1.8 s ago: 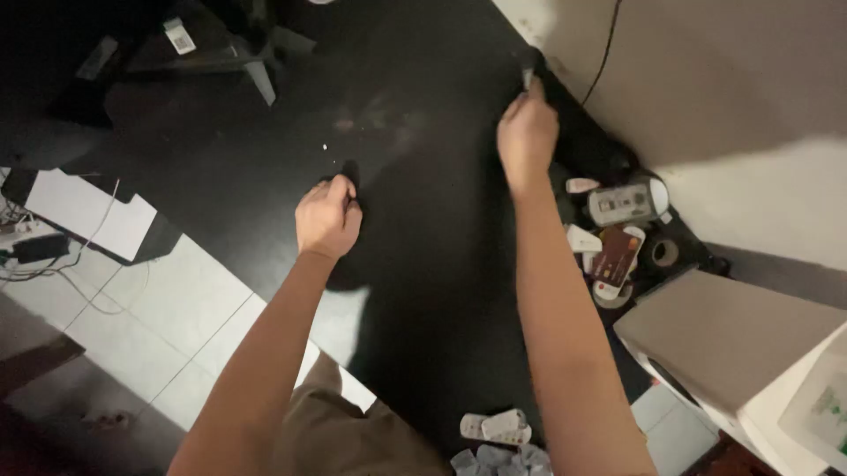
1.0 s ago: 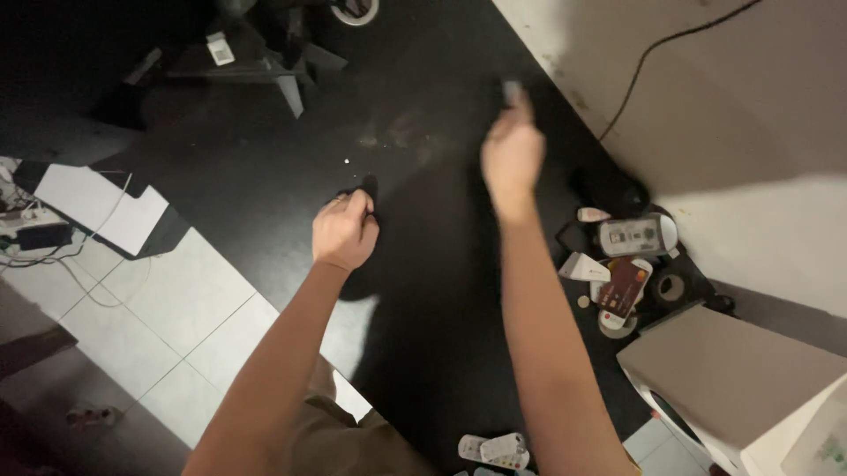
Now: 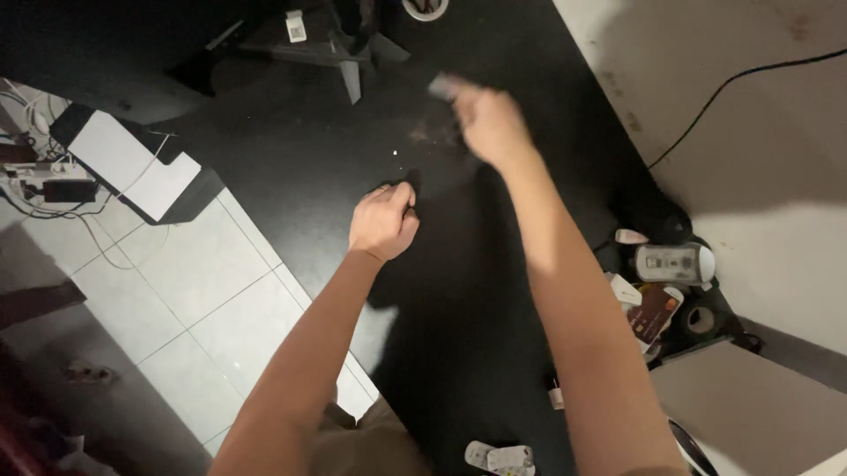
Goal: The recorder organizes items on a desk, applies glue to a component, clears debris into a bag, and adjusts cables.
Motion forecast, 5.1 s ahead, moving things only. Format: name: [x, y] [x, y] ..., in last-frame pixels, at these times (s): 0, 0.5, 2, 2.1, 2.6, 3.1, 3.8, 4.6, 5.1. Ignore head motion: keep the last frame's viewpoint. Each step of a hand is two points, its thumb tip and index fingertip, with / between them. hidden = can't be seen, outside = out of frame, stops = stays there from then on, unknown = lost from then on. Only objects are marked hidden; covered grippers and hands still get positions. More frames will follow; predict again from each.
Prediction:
small black brush with silver ferrule: [443, 87] [522, 168] [477, 118] [435, 139] [448, 100] [253, 158] [291, 155] [528, 152] [519, 159]
left hand: [408, 211]/[406, 203] [403, 213]/[403, 206] [346, 245]/[327, 210] [347, 244]/[328, 210] [346, 243]/[327, 209] [351, 251]/[327, 216] [358, 245]/[325, 209] [346, 242]/[327, 208] [345, 243]/[327, 209]
right hand: [471, 94]/[473, 95] [516, 189]/[529, 166] [490, 134]/[491, 111] [458, 147]/[442, 122] [465, 116]/[459, 104] [267, 179]/[262, 145] [294, 176]/[298, 148] [526, 163]/[530, 135] [518, 176]/[527, 150]

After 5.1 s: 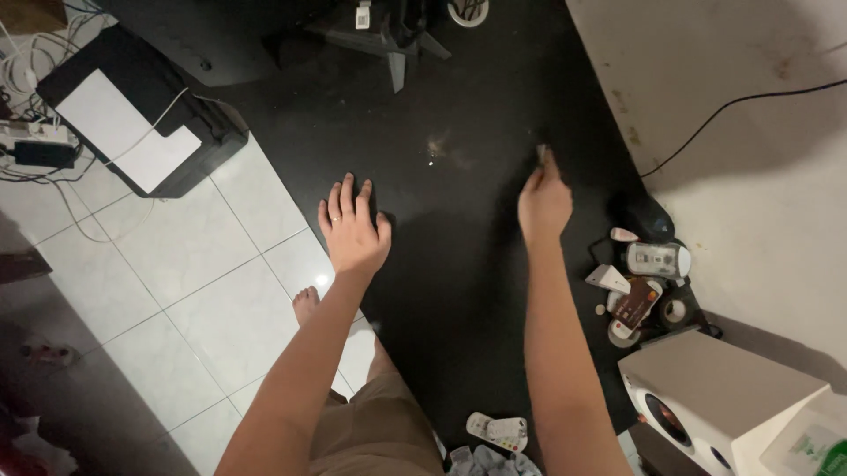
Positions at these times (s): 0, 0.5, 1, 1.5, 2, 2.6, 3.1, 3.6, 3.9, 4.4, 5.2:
small black brush with silver ferrule: [543, 155] [545, 174] [555, 176] [592, 166] [591, 182] [542, 222] [511, 260] [451, 240] [555, 295] [496, 253] [483, 285]
left hand: [379, 217]/[365, 184] [379, 217]/[366, 184] [381, 217]/[367, 184] [384, 216]/[372, 184] [377, 230]/[365, 199] [394, 304]/[374, 267] [390, 310]/[375, 268] [374, 332]/[373, 285] [369, 333]/[369, 288] [367, 332]/[370, 287] [402, 355]/[414, 321]
right hand: [540, 169]/[549, 147] [534, 185]/[545, 166] [542, 187]/[556, 167] [590, 175]/[600, 158] [595, 196]/[601, 178] [548, 245]/[548, 225] [505, 285]/[514, 269] [449, 265]/[459, 244] [550, 310]/[565, 301] [489, 274]/[502, 251] [591, 323]/[610, 325]

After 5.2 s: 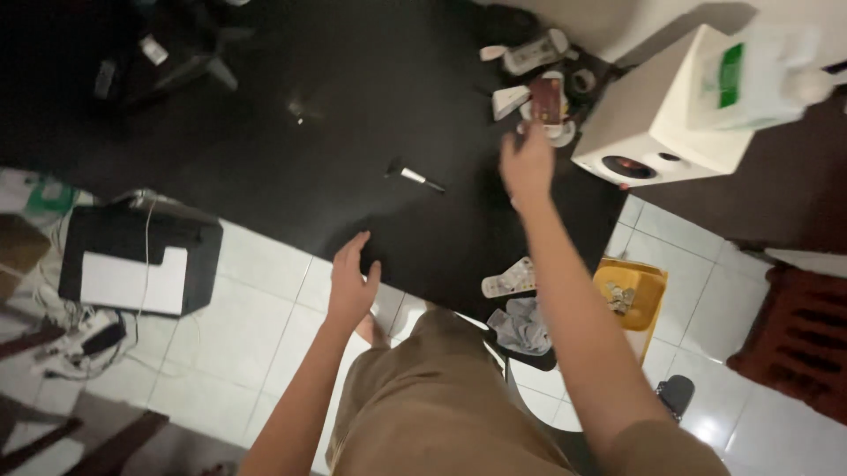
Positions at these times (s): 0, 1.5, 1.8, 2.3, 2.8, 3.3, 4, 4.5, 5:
dark red bank card: [547, 100] [396, 123] [395, 131] [418, 151] [419, 155] [414, 161] [528, 273] [538, 278] [468, 196]
white smart plug: [510, 100] [499, 88] [464, 106] [449, 113] [453, 120] [456, 143] [598, 284] [610, 291] [525, 178]
small coin: [524, 124] [524, 124] [524, 124] [524, 124] [520, 122] [492, 126] hidden hidden hidden
left hand: [376, 264]/[364, 232] [394, 90]/[396, 90] [398, 86]/[409, 91] [445, 108]/[447, 115] [449, 113]/[451, 118] [452, 138]/[450, 145] [599, 280]/[593, 277] [613, 288]/[603, 286] [520, 175]/[515, 178]
right hand: [507, 134]/[525, 124] [485, 96]/[514, 72] [455, 109]/[485, 100] [479, 121]/[497, 100] [520, 118]/[529, 118] [490, 132]/[497, 121] [617, 327]/[616, 329] [613, 319]/[609, 316] [560, 177]/[566, 175]

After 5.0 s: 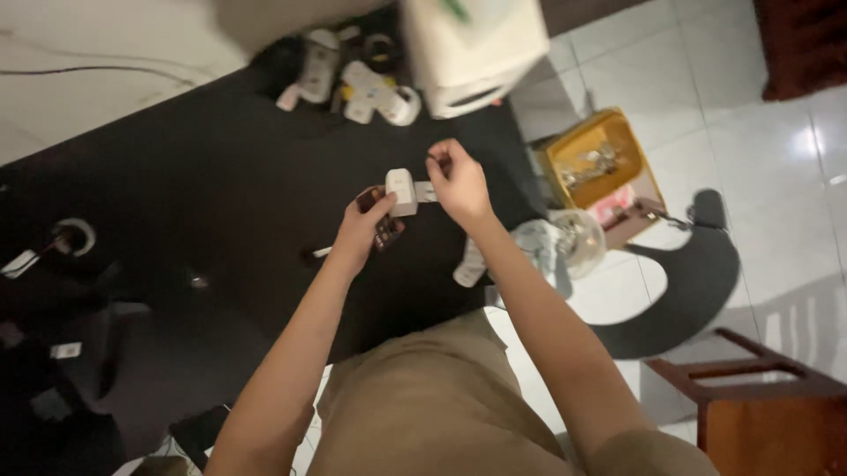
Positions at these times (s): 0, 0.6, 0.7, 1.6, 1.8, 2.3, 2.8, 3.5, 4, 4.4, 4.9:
dark red bank card: [384, 225] [306, 231] [312, 230] hidden hidden hidden hidden [260, 197] [263, 188] [265, 193] [272, 190]
white smart plug: [401, 192] [325, 196] [331, 195] [323, 203] [332, 190] [347, 181] [341, 178] stops
white remote with multicolored buttons: [376, 91] [379, 116] [414, 141] [403, 162] [403, 162] [403, 162] [380, 154] hidden hidden hidden hidden
white remote with red and gray buttons: [360, 107] [360, 107] [360, 107] [356, 83] [361, 96] [459, 163] [426, 168] [345, 164] stops
left hand: [392, 197]/[395, 196] [310, 200]/[321, 197] [315, 200]/[325, 197] [317, 208]/[317, 202] [328, 196]/[324, 192] [345, 185]/[338, 181] [328, 179]/[320, 173] [226, 163]/[278, 167] [231, 156]/[280, 160] [235, 160]/[284, 166] [241, 155]/[288, 162]
right hand: [429, 160]/[434, 152] [394, 147]/[410, 128] [427, 171]/[446, 152] [355, 105]/[374, 70] [362, 119]/[377, 76] [457, 177]/[469, 141] [420, 175]/[446, 144] [353, 101]/[346, 73] [363, 93]/[352, 54] [364, 88]/[355, 57] [355, 108]/[350, 51]

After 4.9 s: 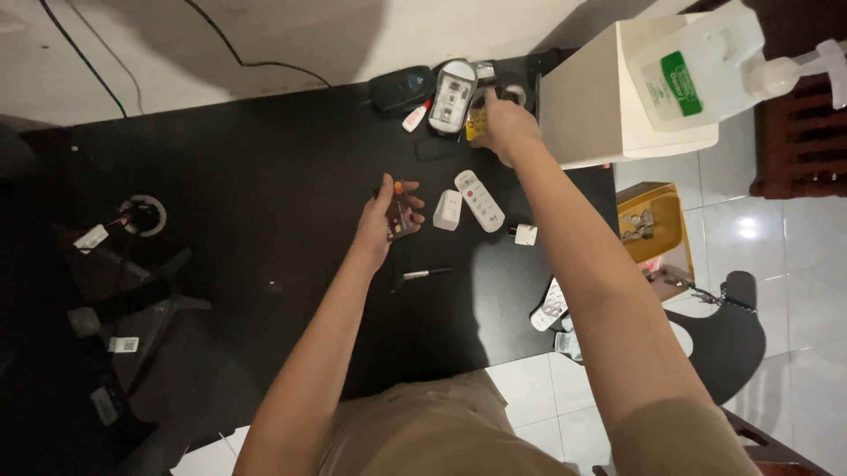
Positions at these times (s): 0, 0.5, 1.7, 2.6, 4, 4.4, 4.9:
yellow patterned card: [476, 124] [471, 117] [366, 191] [390, 210] [545, 257] [645, 295] [642, 306]
small white glue bottle with red cap: [414, 118] [414, 118] [407, 121] [407, 177] [533, 221] [598, 233] [594, 236]
metal nail clipper: hidden hidden [467, 124] [467, 124] [570, 223] [637, 240] [632, 272]
left hand: [385, 174]/[417, 187] [391, 172]/[422, 184] [383, 171]/[382, 162] [401, 181]/[410, 179] [542, 229]/[539, 223] [612, 241]/[619, 249] [609, 241]/[614, 257]
right hand: [475, 145]/[486, 92] [476, 140]/[485, 130] [416, 132]/[400, 114] [430, 199]/[416, 181] [573, 229]/[577, 225] [633, 252]/[639, 246] [636, 283]/[633, 279]

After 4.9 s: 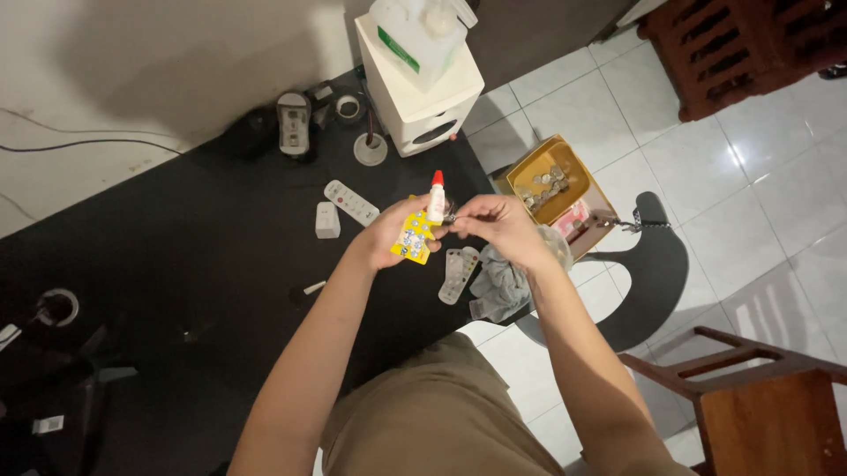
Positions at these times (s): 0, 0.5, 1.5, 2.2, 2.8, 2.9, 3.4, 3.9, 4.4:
yellow patterned card: [414, 237] [419, 235] outside outside outside outside outside outside outside
small white glue bottle with red cap: [437, 197] [430, 190] outside outside outside outside outside outside outside
metal nail clipper: [451, 216] [477, 183] [231, 446] outside outside outside hidden hidden hidden
left hand: [425, 195]/[442, 208] [421, 189]/[438, 200] outside outside outside outside outside outside outside
right hand: [459, 224]/[457, 221] [479, 194]/[486, 174] [234, 457]/[227, 448] outside outside outside outside outside outside

